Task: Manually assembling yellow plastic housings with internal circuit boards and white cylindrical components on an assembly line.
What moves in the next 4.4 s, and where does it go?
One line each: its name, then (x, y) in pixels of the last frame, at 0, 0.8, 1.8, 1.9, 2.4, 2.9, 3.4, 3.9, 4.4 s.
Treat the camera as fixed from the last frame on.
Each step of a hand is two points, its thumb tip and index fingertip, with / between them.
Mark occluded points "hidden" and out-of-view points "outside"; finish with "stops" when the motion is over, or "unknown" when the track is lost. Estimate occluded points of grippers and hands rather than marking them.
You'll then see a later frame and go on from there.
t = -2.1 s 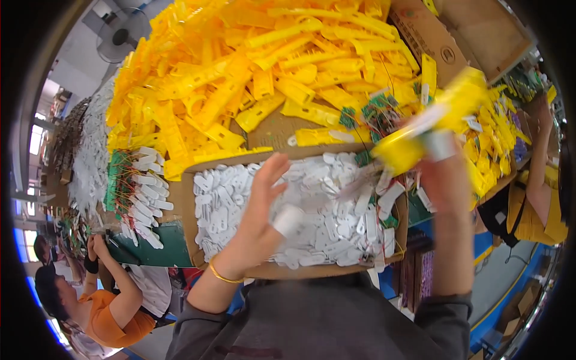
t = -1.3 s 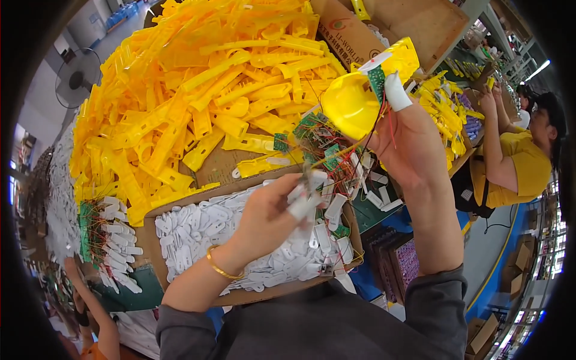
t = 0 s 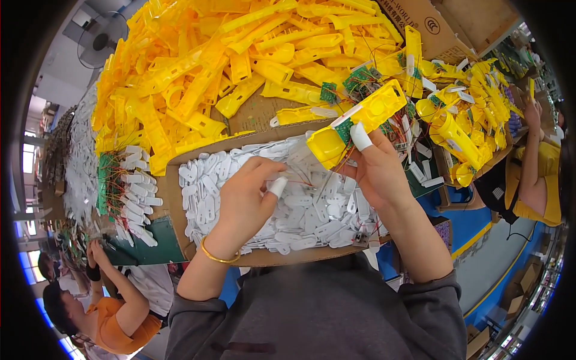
yellow plastic housing with circuit board: (356, 123) (379, 129) hidden hidden hidden hidden hidden hidden hidden
green circuit board with wires: hidden (321, 197) (252, 182) (252, 182) (252, 182) (252, 182) (252, 182) (248, 183) (245, 185)
yellow plastic housing: (195, 93) (195, 93) (203, 76) (203, 76) (185, 168) (261, 185) (263, 201) (254, 212) (195, 225)
white oval plastic piece: hidden hidden hidden hidden hidden (312, 192) (282, 228) (271, 240) (215, 243)
left hand: (274, 185)/(283, 169) (303, 202)/(308, 193) (193, 100)/(185, 92) (202, 93)/(190, 81) (184, 186)/(185, 182) (271, 218)/(247, 184) (258, 216)/(273, 200) (256, 239)/(270, 210) (246, 258)/(232, 225)
right hand: (360, 125)/(347, 118) (390, 130)/(372, 121) (492, 102)/(493, 84) (420, 129)/(410, 111) (327, 170)/(311, 162) (322, 195)/(313, 186) (289, 225)/(286, 223) (275, 240)/(279, 238) (275, 191)/(251, 190)

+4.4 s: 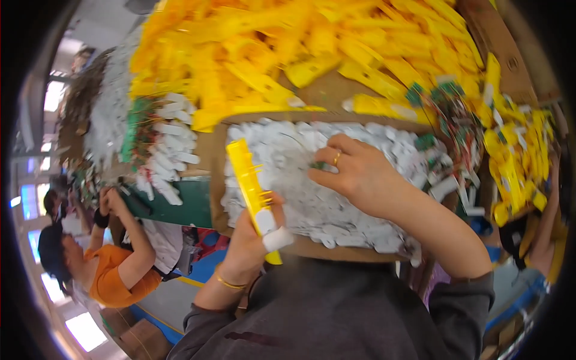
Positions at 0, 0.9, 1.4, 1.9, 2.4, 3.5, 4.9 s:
green circuit board with wires: (319, 166) (344, 191) (362, 209) (367, 197) (358, 205) (357, 211) hidden
yellow plastic housing: (252, 198) (341, 189) (309, 181) (313, 174) (353, 176) (373, 172) (554, 145)
white oval plastic piece: (265, 221) (355, 195) (321, 203) (319, 187) (328, 196) (337, 196) hidden
left hand: (298, 246)/(288, 205) (374, 214)/(371, 200) (348, 219)/(340, 189) (345, 200)/(334, 179) (329, 176)/(361, 172) (349, 214)/(358, 174) (284, 134)/(295, 123)
right hand: (343, 180)/(319, 173) (388, 220)/(379, 203) (373, 204)/(362, 194) (368, 214)/(370, 182) (363, 219)/(368, 193) (369, 222)/(375, 196) (557, 167)/(553, 152)

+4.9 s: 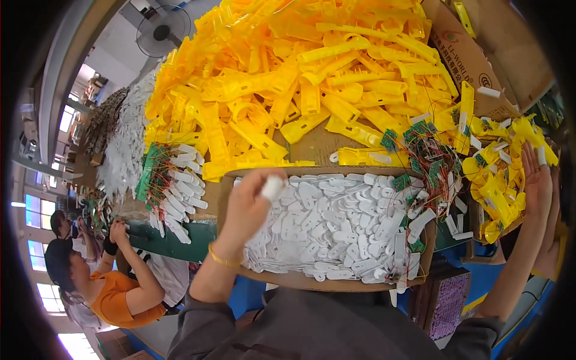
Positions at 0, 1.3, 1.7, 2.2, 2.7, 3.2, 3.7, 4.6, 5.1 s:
yellow plastic housing: (340, 106) (307, 231) (327, 235) (322, 211) (270, 219) (273, 210) (316, 204) (294, 206) (318, 201)
white oval plastic piece: hidden (322, 249) (331, 257) (308, 244) (290, 265) (285, 246) (305, 235) (307, 232) (308, 230)
green circuit board with wires: (401, 182) (401, 182) (401, 182) (373, 211) (333, 248) (339, 227) (328, 241) (343, 234) (334, 236)
left hand: (271, 186)/(280, 176) (292, 203)/(315, 197) (319, 210)/(336, 203) (333, 254)/(337, 242) (329, 261)/(313, 229) (320, 245)/(309, 221) (295, 214)/(330, 208) (321, 226)/(318, 209) (293, 205)/(337, 201)
right hand: (541, 160)/(534, 147) (326, 247)/(323, 243) (335, 257)/(335, 254) (401, 193)/(392, 181) (345, 254)/(336, 245) (353, 235)/(344, 216) (349, 246)/(337, 231) (349, 241)/(350, 225) (339, 251)/(340, 228)

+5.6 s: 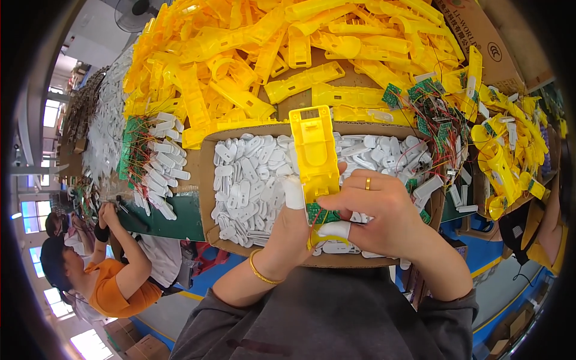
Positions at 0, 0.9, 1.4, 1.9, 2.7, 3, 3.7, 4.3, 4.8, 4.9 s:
yellow plastic housing: (317, 166) (334, 171) (341, 180) (356, 179) (348, 178) (355, 175) (339, 157) (538, 136) hidden hidden
white oval plastic piece: (305, 202) (310, 204) (312, 211) (325, 213) (324, 201) (326, 206) hidden hidden hidden hidden
green circuit board with wires: (322, 213) (316, 218) (326, 228) (335, 223) (333, 214) (334, 218) (331, 192) hidden hidden hidden
yellow plastic housing: (304, 81) (304, 81) (304, 81) (304, 81) (304, 81) (304, 81) (304, 81) (304, 81) (285, 76) (258, 100)
left hand: (298, 175)/(339, 171) (322, 232)/(328, 177) (326, 234)/(338, 184) (331, 229)/(335, 185) (329, 217)/(334, 185) (331, 227)/(339, 180) (304, 157)/(340, 165) (261, 96)/(260, 85) (287, 111)/(284, 88) (276, 142)/(276, 115)
right hand: (344, 223)/(323, 205) (342, 235)/(333, 217) (336, 237)/(330, 216) (345, 225)/(336, 209) (339, 212)/(332, 194) (340, 222)/(333, 200) (341, 206)/(328, 178) (544, 153)/(539, 138) (350, 196)/(337, 185) (330, 192)/(324, 187)

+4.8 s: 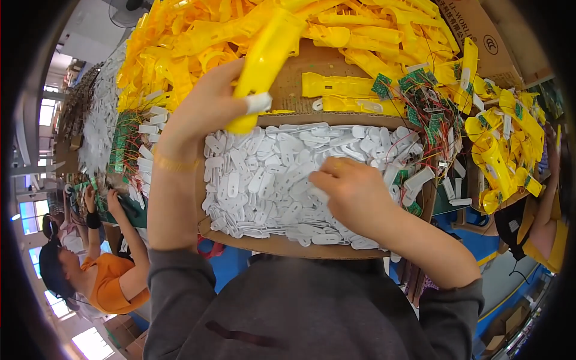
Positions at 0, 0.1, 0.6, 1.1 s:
yellow plastic housing: (265, 67) (235, 93) (300, 173) (313, 188)
left hand: (268, 103)/(266, 80) (255, 135)/(255, 107) (319, 207)/(307, 179) (296, 189)/(328, 197)
right hand: (336, 187)/(322, 176) (316, 183)/(309, 178) (340, 202)/(320, 177) (344, 214)/(341, 171)

